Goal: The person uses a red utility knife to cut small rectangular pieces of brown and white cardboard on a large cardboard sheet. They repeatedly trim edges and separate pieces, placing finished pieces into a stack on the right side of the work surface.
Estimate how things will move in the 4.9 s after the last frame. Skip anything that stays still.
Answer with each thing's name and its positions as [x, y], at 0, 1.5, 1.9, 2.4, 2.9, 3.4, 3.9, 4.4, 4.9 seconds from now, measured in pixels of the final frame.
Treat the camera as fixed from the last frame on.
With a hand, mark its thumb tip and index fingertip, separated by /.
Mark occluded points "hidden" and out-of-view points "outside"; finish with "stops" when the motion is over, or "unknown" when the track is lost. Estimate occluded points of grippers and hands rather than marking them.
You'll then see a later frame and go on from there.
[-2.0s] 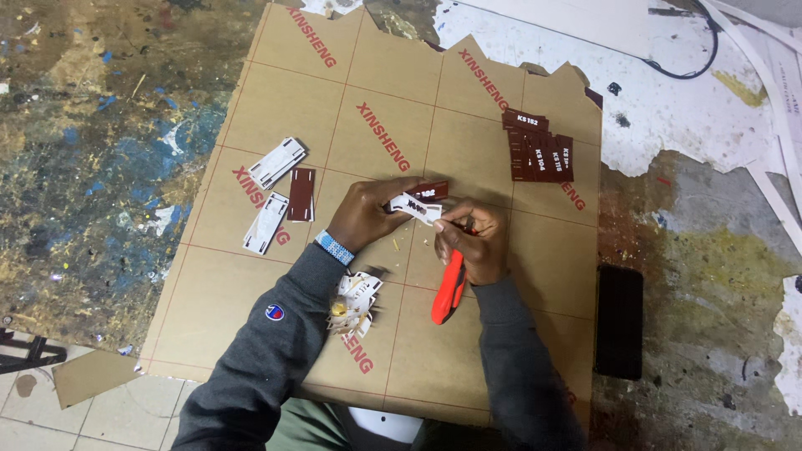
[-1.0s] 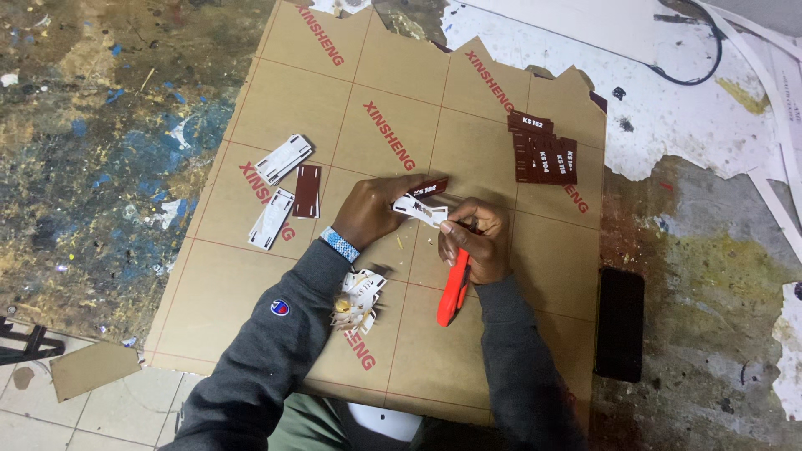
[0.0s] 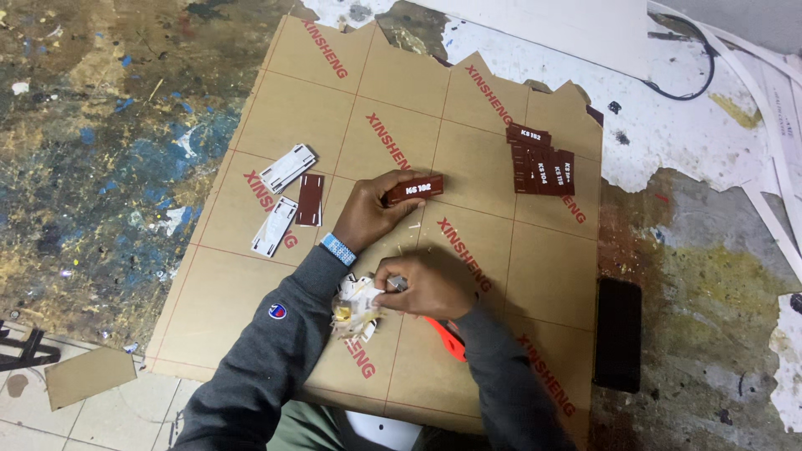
brown KS 132 tag: [415, 189] [423, 207] [413, 188] [421, 214] [422, 218] [421, 219] [424, 217] [424, 215] [423, 202]
red utility knife: [439, 328] [453, 292] [437, 292] stops
left hand: [423, 202]/[419, 176] [430, 221]/[440, 191] [422, 202]/[426, 171] [431, 226]/[444, 198] [430, 225]/[448, 197] [429, 225]/[448, 197] [428, 226]/[443, 198] [431, 227]/[443, 200] [424, 216]/[433, 186]
right hand: [381, 292]/[382, 285] [440, 216]/[454, 204] [420, 222]/[423, 221] [428, 217]/[429, 211] [432, 224]/[433, 220] [433, 226]/[435, 221] [435, 227]/[435, 221] [435, 225]/[436, 220] [457, 217]/[458, 214]

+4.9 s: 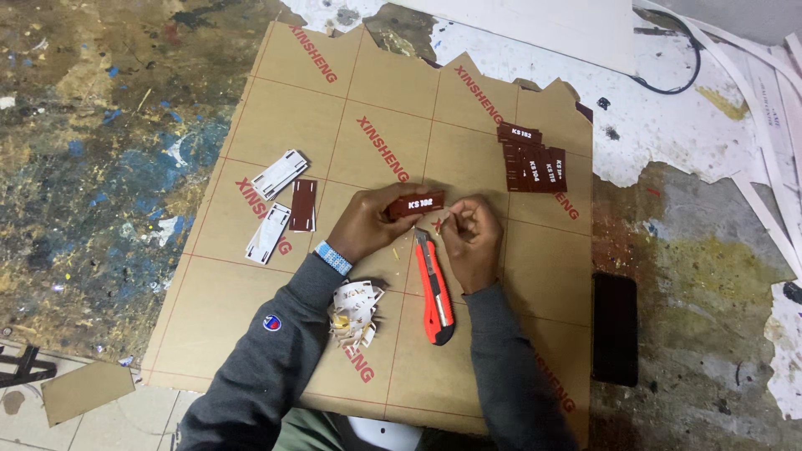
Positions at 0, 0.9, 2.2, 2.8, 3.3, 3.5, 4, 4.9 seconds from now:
brown KS 132 tag: [416, 204] [417, 203] [418, 215] [393, 180] [405, 189] [407, 190] [415, 195] [417, 198]
red utility knife: [434, 292] [434, 292] [434, 292] [436, 292] [443, 265] [437, 265] stops
left hand: [418, 218]/[426, 188] [422, 217]/[426, 187] [425, 227]/[435, 198] [405, 192]/[399, 164] [414, 203]/[412, 174] [416, 205]/[414, 173] [419, 210]/[420, 180] [423, 216]/[425, 182]
right hand: [451, 218]/[452, 215] [442, 216]/[442, 213] [438, 217]/[439, 215] [405, 261]/[436, 258] [444, 204]/[433, 212] [438, 213]/[427, 215] [434, 212]/[423, 213] [431, 212]/[423, 211]

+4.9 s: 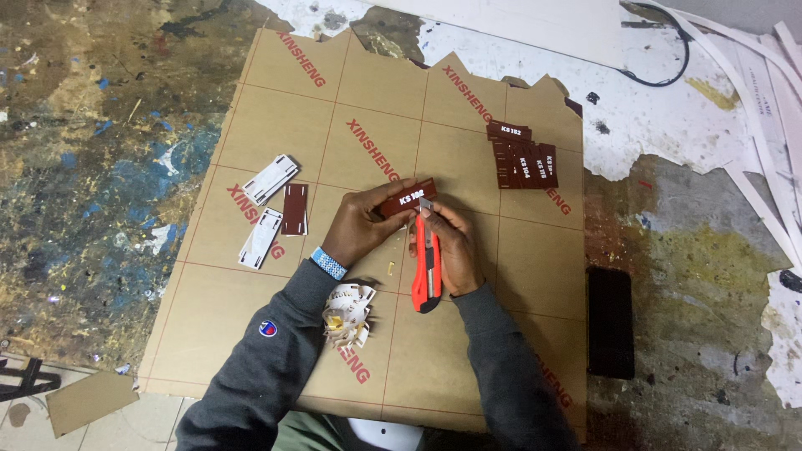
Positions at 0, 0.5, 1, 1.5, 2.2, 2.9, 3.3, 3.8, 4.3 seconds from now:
brown KS 132 tag: [407, 198] [407, 198] [408, 200] [409, 202] [408, 203] [413, 206] [413, 205] [417, 211] [418, 217]
red utility knife: [426, 261] [425, 261] [424, 261] [425, 263] [424, 263] [429, 263] [428, 263] [443, 253] [440, 257]
left hand: [414, 216]/[415, 182] [416, 216]/[414, 183] [413, 217]/[414, 182] [417, 219]/[419, 183] [415, 217]/[420, 184] [415, 223]/[421, 191] [414, 219]/[419, 187] [421, 224]/[428, 194] [424, 227]/[436, 203]
right hand: [423, 212]/[414, 211] [419, 213]/[412, 209] [422, 213]/[414, 210] [421, 215]/[411, 211] [424, 212]/[412, 215] [433, 203]/[418, 218] [432, 201]/[419, 218] [432, 214]/[437, 207] [430, 217]/[436, 209]

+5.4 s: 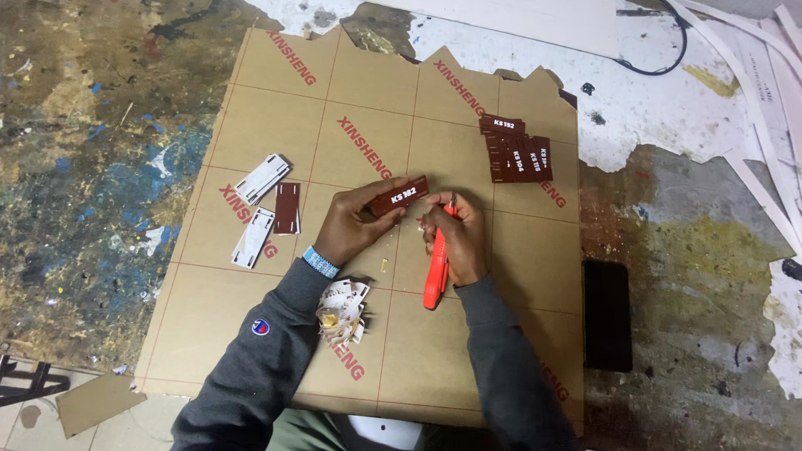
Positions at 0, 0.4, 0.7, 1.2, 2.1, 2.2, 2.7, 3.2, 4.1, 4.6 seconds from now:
red utility knife: [439, 258] [424, 249] [425, 254] [422, 257] stops
right hand: [426, 206]/[428, 200] [428, 201]/[429, 201] [412, 213]/[409, 208] [411, 209]/[399, 213] [414, 207]/[408, 219] stops

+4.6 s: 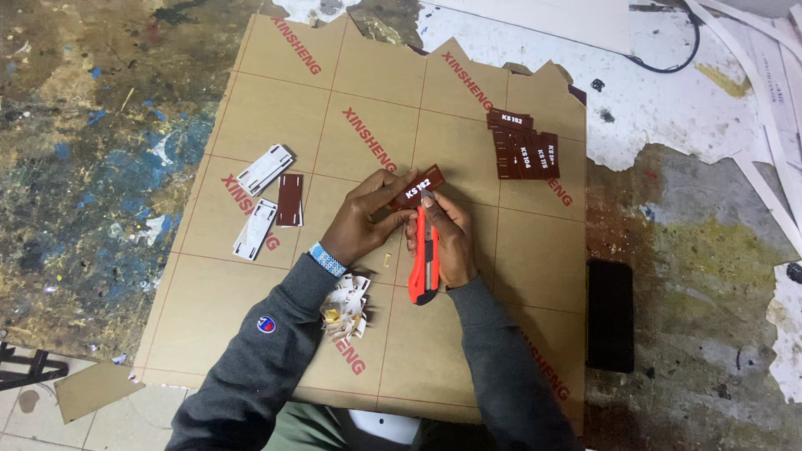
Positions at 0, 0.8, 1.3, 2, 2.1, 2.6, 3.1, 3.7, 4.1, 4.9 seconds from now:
brown KS 132 tag: [416, 188] [417, 189] [416, 187] [418, 188] [418, 187] [403, 176] [416, 196] [422, 202] [423, 200] [416, 195]
left hand: [417, 213]/[417, 169] [417, 216]/[417, 170] [419, 218]/[414, 168] [420, 218]/[416, 171] [420, 218]/[415, 170] [402, 194]/[401, 154] [415, 210]/[423, 182] [417, 215]/[430, 191] [418, 215]/[430, 189] [416, 212]/[420, 178]
right hand: [422, 201]/[413, 210] [423, 198]/[417, 211] [426, 197]/[417, 209] [428, 197]/[416, 209] [430, 196]/[415, 206] [434, 195]/[440, 187] [430, 205]/[434, 198] [434, 206]/[437, 201] [432, 209]/[436, 201] [438, 206]/[442, 202]

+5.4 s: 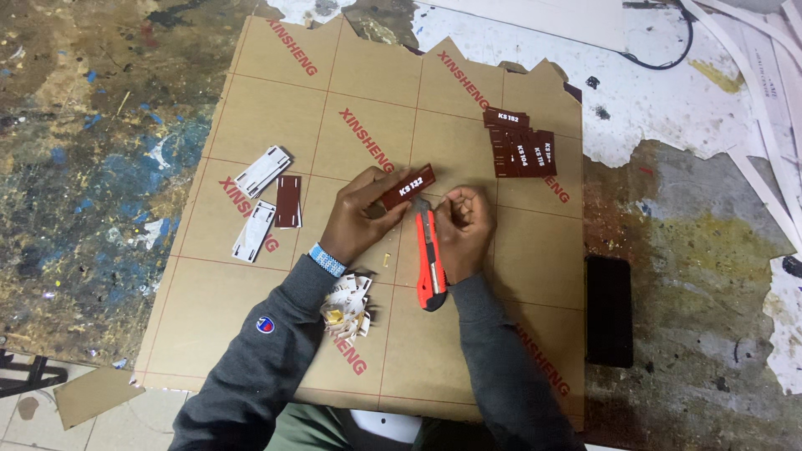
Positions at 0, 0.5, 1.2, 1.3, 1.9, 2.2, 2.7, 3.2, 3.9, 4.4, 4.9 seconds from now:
brown KS 132 tag: [407, 188] [413, 195] [417, 203] [417, 201] [409, 187] [411, 189] [415, 195] [415, 196] [415, 196] [414, 196] [404, 197]
left hand: [411, 203]/[410, 167] [416, 209]/[418, 176] [418, 217]/[425, 188] [418, 213]/[425, 186] [408, 202]/[410, 169] [409, 201]/[411, 170] [411, 210]/[412, 180] [418, 215]/[416, 183] [415, 214]/[415, 184] [414, 212]/[417, 183] [417, 209]/[407, 180]
right hand: [447, 201]/[449, 197] [432, 205]/[435, 194] [431, 207]/[434, 199] [432, 207]/[436, 199] [456, 188]/[445, 196] [451, 194]/[446, 179] [428, 202]/[436, 181] [428, 203]/[435, 182] [428, 199]/[432, 181] [434, 193]/[432, 182] [428, 199]/[425, 188]

